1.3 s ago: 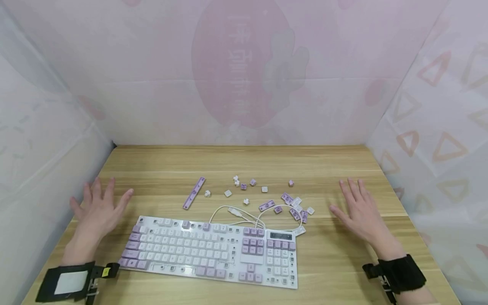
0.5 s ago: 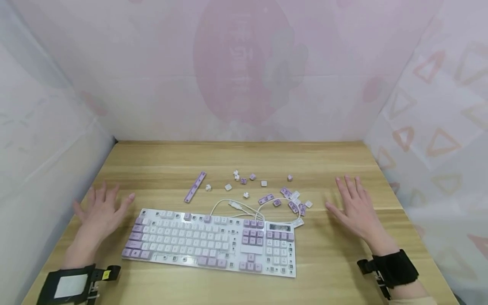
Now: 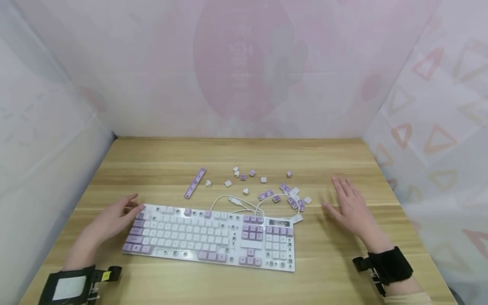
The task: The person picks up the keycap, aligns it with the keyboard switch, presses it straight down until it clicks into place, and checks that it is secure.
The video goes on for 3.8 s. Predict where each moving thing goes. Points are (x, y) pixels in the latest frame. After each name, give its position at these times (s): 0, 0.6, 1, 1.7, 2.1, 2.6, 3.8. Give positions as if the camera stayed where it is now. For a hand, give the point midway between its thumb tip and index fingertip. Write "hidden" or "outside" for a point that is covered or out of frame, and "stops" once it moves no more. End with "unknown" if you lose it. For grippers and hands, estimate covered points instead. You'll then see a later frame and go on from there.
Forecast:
wide white keycap: (297, 219) (297, 219) (297, 219) (297, 211) (296, 205) (297, 201) (255, 208)
left hand: (136, 200) (141, 207) (141, 207) (143, 206) stops
right hand: (321, 190) (301, 211) (290, 220) (286, 211) (288, 202) (287, 202) (248, 207)

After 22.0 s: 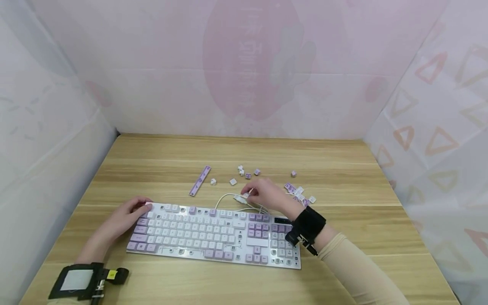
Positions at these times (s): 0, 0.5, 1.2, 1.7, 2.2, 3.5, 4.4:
small white keycap: hidden (240, 203) (236, 211) (236, 213) (235, 213) (235, 215) hidden

